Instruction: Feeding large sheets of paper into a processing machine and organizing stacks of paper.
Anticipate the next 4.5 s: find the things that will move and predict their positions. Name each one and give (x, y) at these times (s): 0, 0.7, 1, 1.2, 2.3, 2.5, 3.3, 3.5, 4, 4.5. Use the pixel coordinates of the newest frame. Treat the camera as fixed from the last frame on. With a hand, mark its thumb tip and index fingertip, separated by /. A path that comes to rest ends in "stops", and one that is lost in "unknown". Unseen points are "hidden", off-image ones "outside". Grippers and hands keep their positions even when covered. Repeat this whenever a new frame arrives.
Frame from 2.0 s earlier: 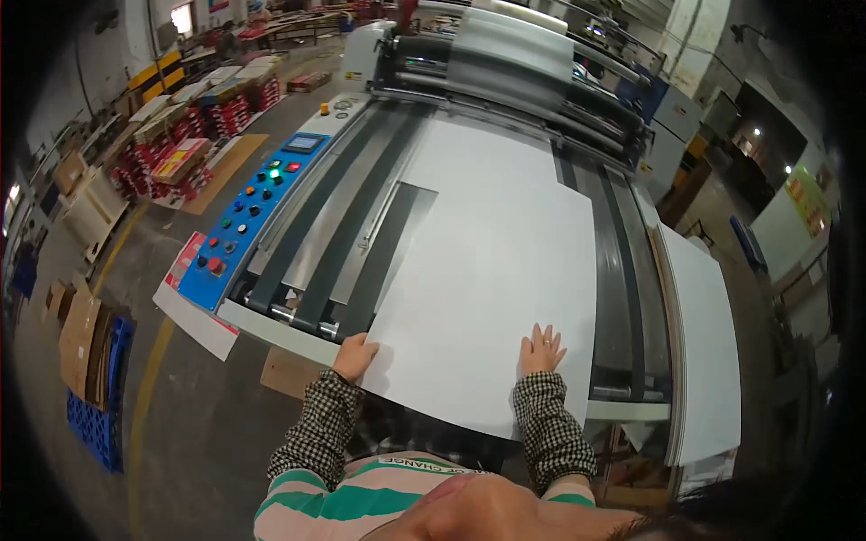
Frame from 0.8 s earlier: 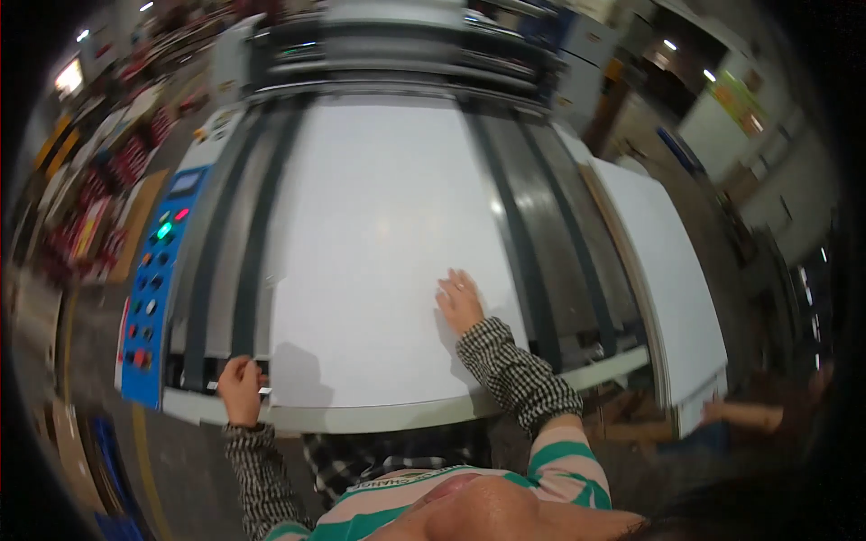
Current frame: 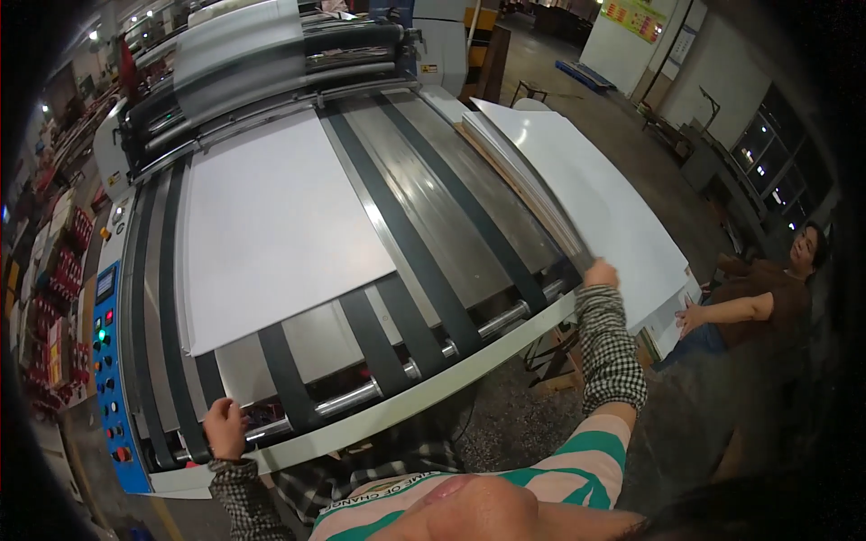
large white paper sheet: (595, 203) (375, 310) (318, 318) (319, 326) (268, 181) stops
large white paper sheet: hidden (584, 203) (584, 203) (584, 203) (584, 203) (584, 203) (599, 284) (526, 295) (439, 293) (327, 307)
left hand: (236, 402)/(237, 400) (277, 439)/(278, 427) (264, 453)/(267, 445) (270, 475)/(276, 468) (196, 410)/(200, 410) (221, 391)/(225, 391) (449, 369)/(449, 354) (388, 358)/(390, 345) (315, 373)/(318, 369) (286, 435)/(287, 427)
right hand: (589, 268)/(592, 269) (368, 344)/(371, 340) (393, 347)/(400, 322) (399, 369)/(405, 344) (355, 159)/(380, 122) (429, 162)/(448, 131) (458, 299)/(465, 298) (448, 347)/(457, 327) (579, 353)/(584, 343) (395, 340)/(403, 312)

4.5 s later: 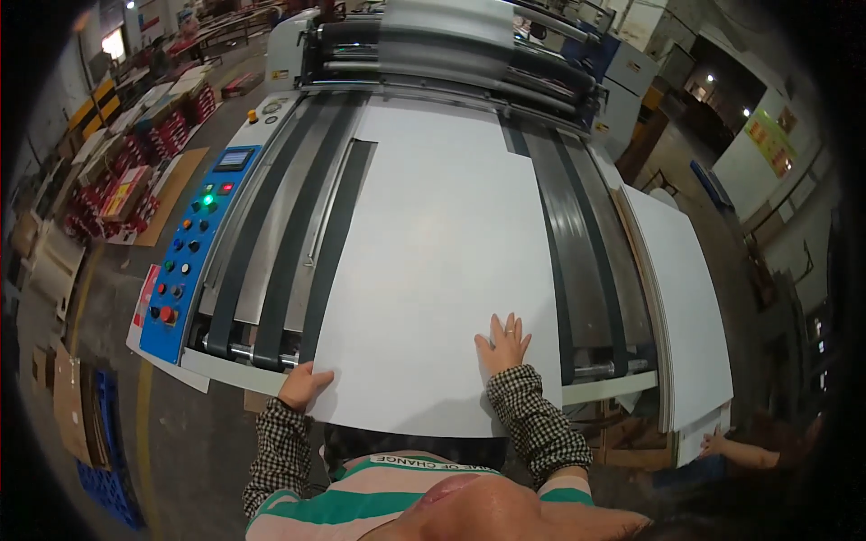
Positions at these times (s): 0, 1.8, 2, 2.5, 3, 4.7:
large white paper sheet: (444, 277) (437, 158) (437, 158) (437, 158) (437, 158) hidden
large white paper sheet: (683, 298) (680, 313) (655, 331) (521, 304) (427, 290) (407, 145)
left hand: (332, 373)/(335, 367) (364, 283)/(358, 285) (431, 324)/(428, 322) (368, 349)/(371, 348) (319, 385)/(323, 379) (425, 309)/(423, 312)
right hand: (482, 339)/(501, 317) (644, 347)/(642, 352) (594, 331)/(595, 334) (481, 329)/(486, 334) (475, 345)/(491, 326) (669, 451)/(662, 459)

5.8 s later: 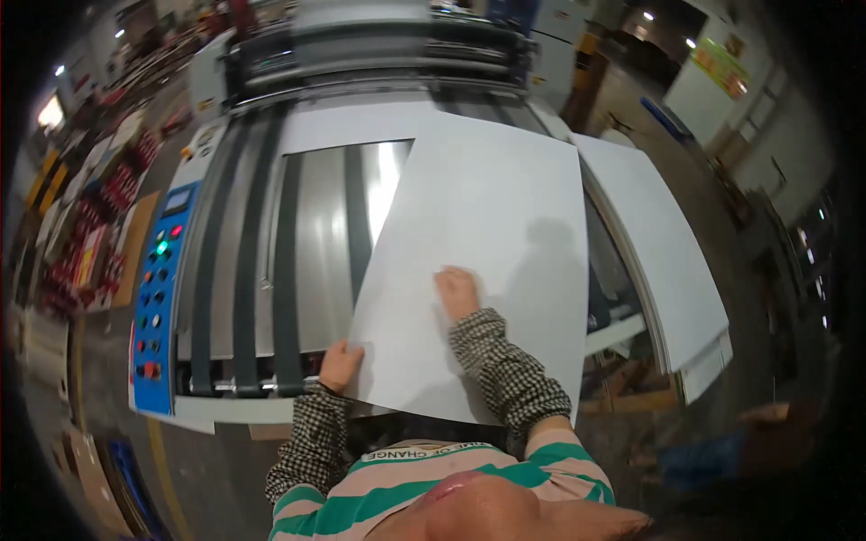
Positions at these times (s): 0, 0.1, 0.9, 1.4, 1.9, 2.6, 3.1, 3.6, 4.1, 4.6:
large white paper sheet: (480, 264) (420, 256) (361, 201) (442, 169) (442, 169) (442, 169) hidden hidden hidden hidden
large white paper sheet: (656, 237) (656, 237) (656, 237) (656, 237) (654, 262) (420, 294) (365, 278) (394, 225) (438, 196) (438, 196)
large white paper sheet: hidden hidden hidden hidden hidden (659, 240) (659, 240) (659, 240) (663, 247) (623, 286)
left hand: (358, 349)/(358, 343) (325, 352)/(327, 346) (267, 320)/(266, 322) (269, 316)/(269, 321) (429, 329)/(427, 326) (330, 395)/(333, 388) (316, 424)/(318, 417) (262, 362)/(265, 364) (292, 340)/(290, 344) (460, 372)/(452, 359)
right hand: (439, 277)/(439, 277) (456, 283)/(467, 274) (414, 245)/(425, 226) (636, 281)/(648, 277) (584, 289)/(584, 291) (480, 315)/(488, 296) (457, 323)/(463, 301) (456, 266)/(457, 256) (652, 318)/(654, 323) (508, 298)/(510, 292)

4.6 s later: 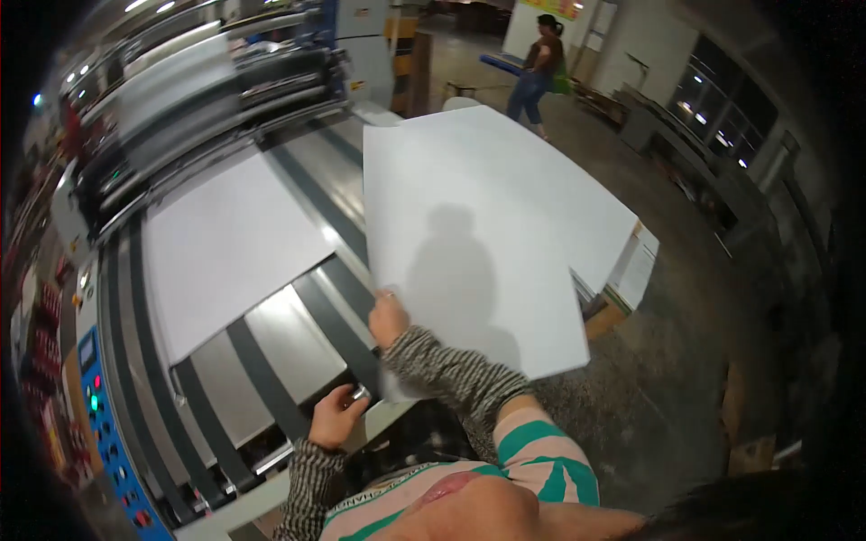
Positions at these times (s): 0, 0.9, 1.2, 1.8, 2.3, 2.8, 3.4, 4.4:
large white paper sheet: (474, 243) (249, 404) (211, 397) (200, 315) (235, 249) (235, 249) (235, 249) hidden
large white paper sheet: hidden (519, 180) (519, 180) (519, 180) (519, 180) (531, 187) (361, 325) (234, 334)
left hand: (354, 401)/(346, 392) (294, 511)/(300, 506) (290, 518)/(296, 512) (214, 479)/(220, 482) (205, 469)/(207, 475) (273, 424)/(271, 424) (295, 449)/(297, 441) (262, 492)/(265, 485)
right hand: (375, 310)/(375, 303) (372, 368)/(371, 344) (359, 371)/(356, 347) (312, 321)/(313, 304) (545, 249)/(560, 238) (533, 236)/(538, 235) (336, 358)/(336, 349) (323, 345)/(320, 322)

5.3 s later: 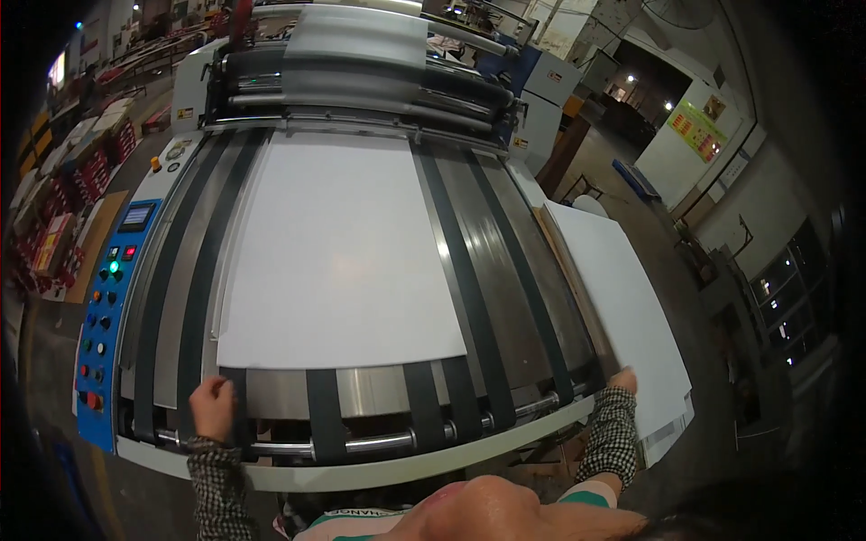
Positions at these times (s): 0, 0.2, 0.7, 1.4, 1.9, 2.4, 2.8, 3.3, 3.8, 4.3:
large white paper sheet: (625, 304) (624, 318) (438, 361) (357, 361) (343, 328) (339, 278) stops
large white paper sheet: hidden hidden (625, 306) (625, 306) (625, 306) (625, 306) (625, 306) (626, 303) (438, 389) (348, 384)
left hand: (228, 384)/(229, 384) (303, 391)/(302, 389) (306, 440)/(310, 430) (267, 481)/(273, 477) (251, 478)/(257, 474) (247, 410)/(241, 403) (281, 409)/(278, 404) (348, 420)/(342, 414) (343, 443)/(342, 432) (264, 482)/(268, 474)
right hand: (617, 378)/(619, 376) (570, 376)/(571, 373) (372, 386)/(370, 380) unknown

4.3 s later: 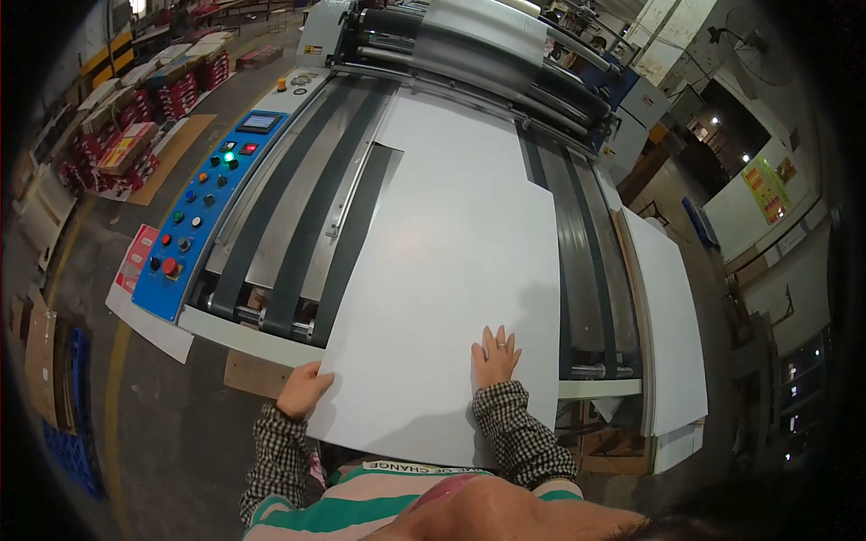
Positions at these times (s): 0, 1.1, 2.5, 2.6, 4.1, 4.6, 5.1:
large white paper sheet: (447, 298) (453, 140) (453, 140) (453, 140) hidden hidden hidden
large white paper sheet: (670, 318) (670, 318) (552, 312) (538, 299) (424, 189) (523, 178) (523, 178)
left hand: (332, 375)/(336, 370) (419, 316)/(413, 292) (319, 303)/(317, 285) (310, 300)/(310, 281) (317, 293)/(319, 285) (351, 305)/(356, 297) (456, 339)/(458, 331)
right hand: (476, 345)/(490, 328) (466, 256)/(472, 243) (490, 296)/(490, 297) (473, 286)/(472, 289) (448, 229)/(460, 217) (602, 302)/(609, 299) (640, 352)/(636, 355)

